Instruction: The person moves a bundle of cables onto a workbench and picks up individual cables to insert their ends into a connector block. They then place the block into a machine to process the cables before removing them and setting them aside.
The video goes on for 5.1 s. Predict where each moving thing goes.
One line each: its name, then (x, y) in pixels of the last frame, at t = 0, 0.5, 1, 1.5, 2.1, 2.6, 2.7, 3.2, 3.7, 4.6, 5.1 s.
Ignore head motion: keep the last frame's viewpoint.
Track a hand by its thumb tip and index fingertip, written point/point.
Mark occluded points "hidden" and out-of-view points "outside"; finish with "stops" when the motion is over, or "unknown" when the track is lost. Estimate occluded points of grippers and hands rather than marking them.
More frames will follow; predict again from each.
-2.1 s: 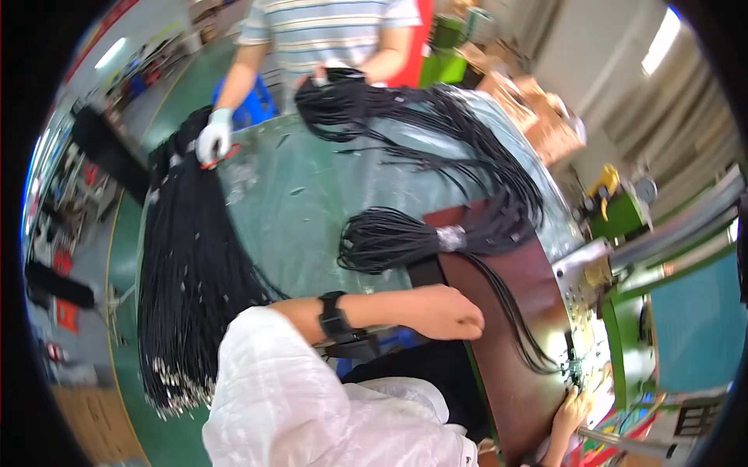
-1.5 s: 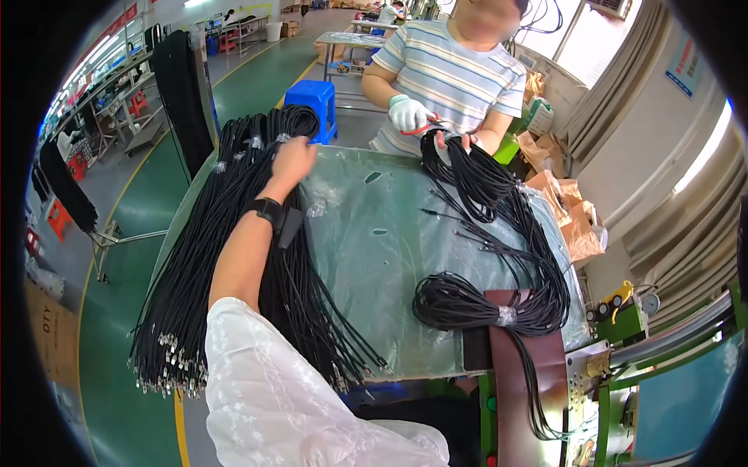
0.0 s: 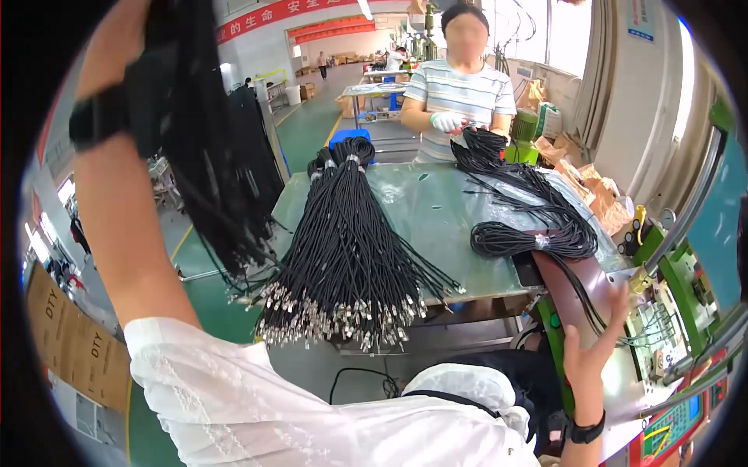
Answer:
taped bundle of black cables: hidden hidden (719, 329) (571, 321) (548, 351) (570, 337) (575, 335) (566, 344) stops
group of four black cables: hidden hidden hidden hidden hidden hidden hidden hidden hidden (609, 352) (609, 331)
right hand: (575, 323)/(625, 286) (655, 354)/(679, 255) (688, 413)/(708, 389) (592, 418)/(628, 388) (600, 447)/(637, 420) (632, 388)/(646, 381) (634, 372)/(645, 362) (616, 371)/(623, 358) (632, 433)/(643, 424) (628, 374)/(635, 362) (614, 376)/(621, 370)

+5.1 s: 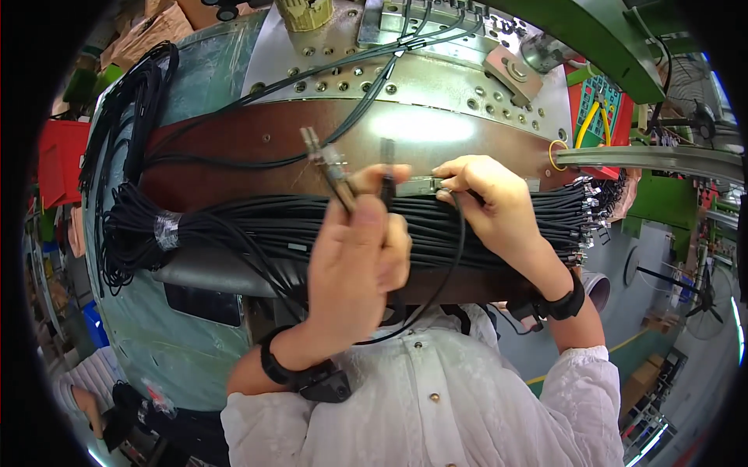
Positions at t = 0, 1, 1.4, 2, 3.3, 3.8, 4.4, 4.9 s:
metal connector block: (435, 184) (447, 192) (443, 192) (456, 188) (452, 187) (452, 187) (426, 58) (451, 27)
metal connector block: (430, 21) (430, 21) (430, 21) (430, 21) (458, 49) (441, 83) (460, 109) (460, 109)
group of four black cables: (316, 123) (316, 123) (316, 123) (316, 123) (347, 120) (186, 150) hidden hidden
group of four black cables: (368, 233) (423, 252) (437, 249) (477, 251) (470, 256) (470, 256) (475, 186) (433, 125)
left hand: (358, 200)/(397, 195) (424, 214)/(457, 240) (438, 218)/(470, 253) (500, 242)/(503, 288) (429, 35)/(432, 62) (71, 101)/(87, 116) (484, 190)/(493, 205) (427, 22)/(422, 30)
right hand: (457, 192)/(458, 181) (470, 203)/(472, 195) (468, 210)/(467, 200) (495, 198)/(496, 186) (488, 41)/(494, 27) (494, 112)/(491, 99) (480, 95)/(467, 74) (477, 16)/(474, 1)

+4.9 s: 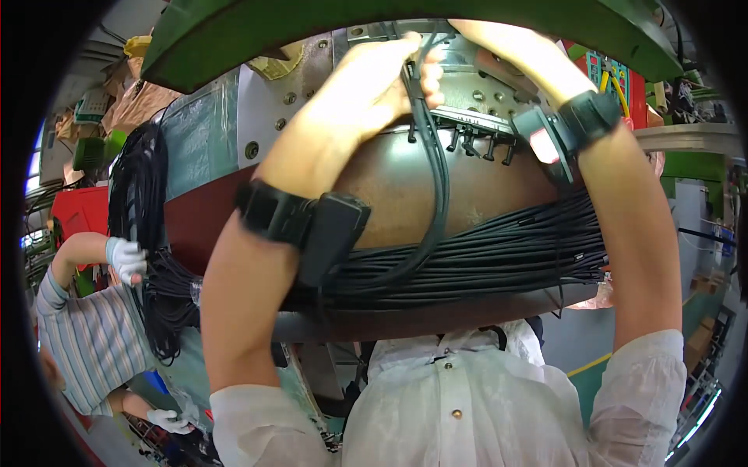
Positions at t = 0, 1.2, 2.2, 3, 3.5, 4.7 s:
metal connector block: (467, 120) (467, 120) (467, 120) (467, 120) (464, 126) (469, 167)
group of four black cables: (432, 146) (452, 170) (442, 178) stops
left hand: (392, 35)/(392, 43) (379, 52)/(360, 25) (347, 349)/(344, 336) (360, 338)/(352, 325) (434, 289)/(412, 213) (605, 292)/(590, 295)
right hand: (448, 9)/outside (452, 48)/(471, 24) (579, 289)/(592, 269) (552, 297)/(551, 287) (523, 166)/(511, 146) (522, 169)/(512, 152)

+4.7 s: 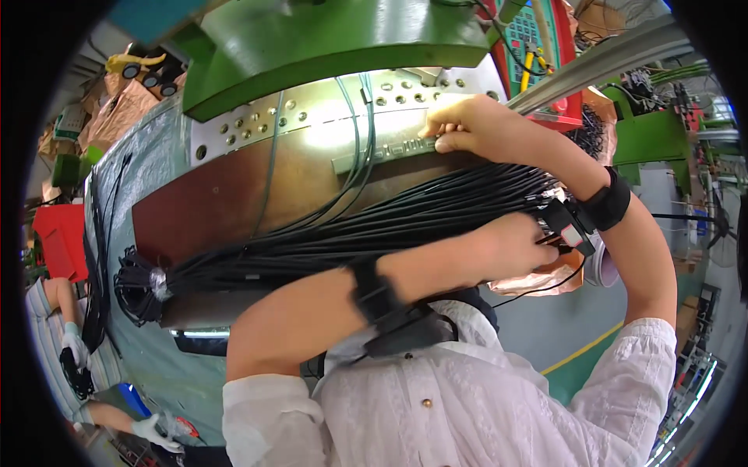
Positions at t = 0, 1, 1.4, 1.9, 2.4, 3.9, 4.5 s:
metal connector block: (397, 151) (395, 196) (400, 192) (388, 197) (395, 197) (400, 195) (414, 190)
group of four black cables: hidden (367, 246) (384, 247) (383, 259) (393, 259) (429, 248) (450, 248)
left hand: (547, 256)/(533, 262) (361, 229)/(399, 237) (376, 230)/(415, 249) (383, 246)/(426, 250) (386, 241)/(439, 253) (443, 233)/(460, 286) (455, 279)/(445, 285)
right hand: (448, 149)/(440, 136) (422, 221)/(403, 198) (424, 223)/(403, 204) (416, 196)/(411, 181) (420, 199)/(417, 189) (454, 186)/(445, 178) (486, 168)/(488, 159)

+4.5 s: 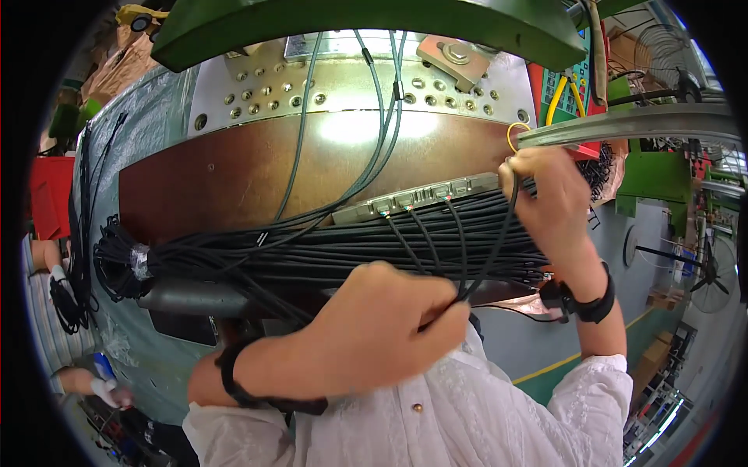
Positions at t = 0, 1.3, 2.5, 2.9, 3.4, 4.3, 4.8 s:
metal connector block: hidden (351, 12) (372, 41) (363, 99) (385, 104) stops
metal connector block: (417, 197) (406, 202) hidden (416, 195) (415, 179) hidden hidden
group of four black cables: (376, 152) (399, 115) (399, 108) (102, 176) (146, 133) stops
group of four black cables: (450, 269) (457, 276) hidden (461, 253) (446, 243) (374, 136) (393, 141)
left hand: (455, 309)/(442, 311) (401, 50)/(430, 73) (378, 147)/(388, 184) unknown
right hand: (500, 185)/(505, 177) (476, 195)/(483, 190) (431, 45)/(428, 39) (442, 124)/(434, 105) (454, 170)/(443, 160) (394, 35)/(387, 14) (391, 37)/(411, 21)

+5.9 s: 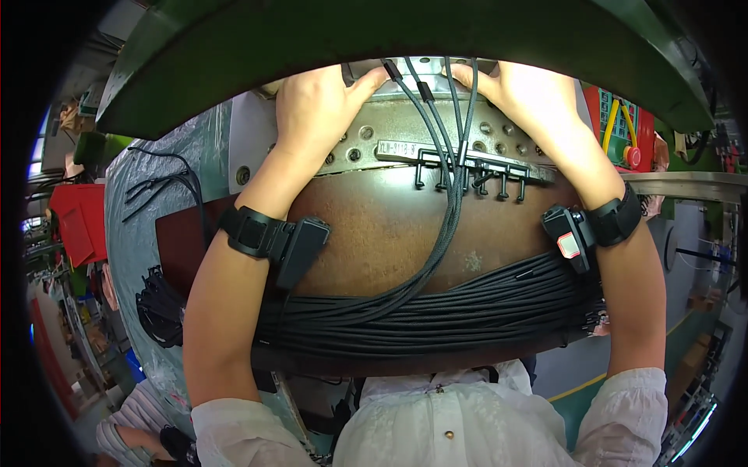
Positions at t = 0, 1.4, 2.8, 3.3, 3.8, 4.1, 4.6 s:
taped bundle of black cables: (374, 323) (374, 323) (360, 292) (397, 300) (371, 303) stops
metal connector block: (462, 160) (462, 160) (462, 160) (483, 227) (480, 229) (487, 274) (487, 274)
group of four black cables: (453, 193) (428, 241) stops
group of four black cables: hidden hidden hidden hidden (566, 340) (488, 324) (456, 348)
left hand: (386, 75)/(350, 52) (332, 344)/(325, 327) (256, 293)/(260, 279) (277, 325)/(267, 317) (587, 346)/(580, 348) (500, 319)/(514, 328) (457, 349)/(472, 365)
right hand: (455, 72)/(479, 43) (548, 315)/(553, 300) (669, 282)/(671, 261) (520, 220)/(509, 198) (515, 220)/(504, 204) (537, 273)/(530, 256) (513, 304)/(504, 288)

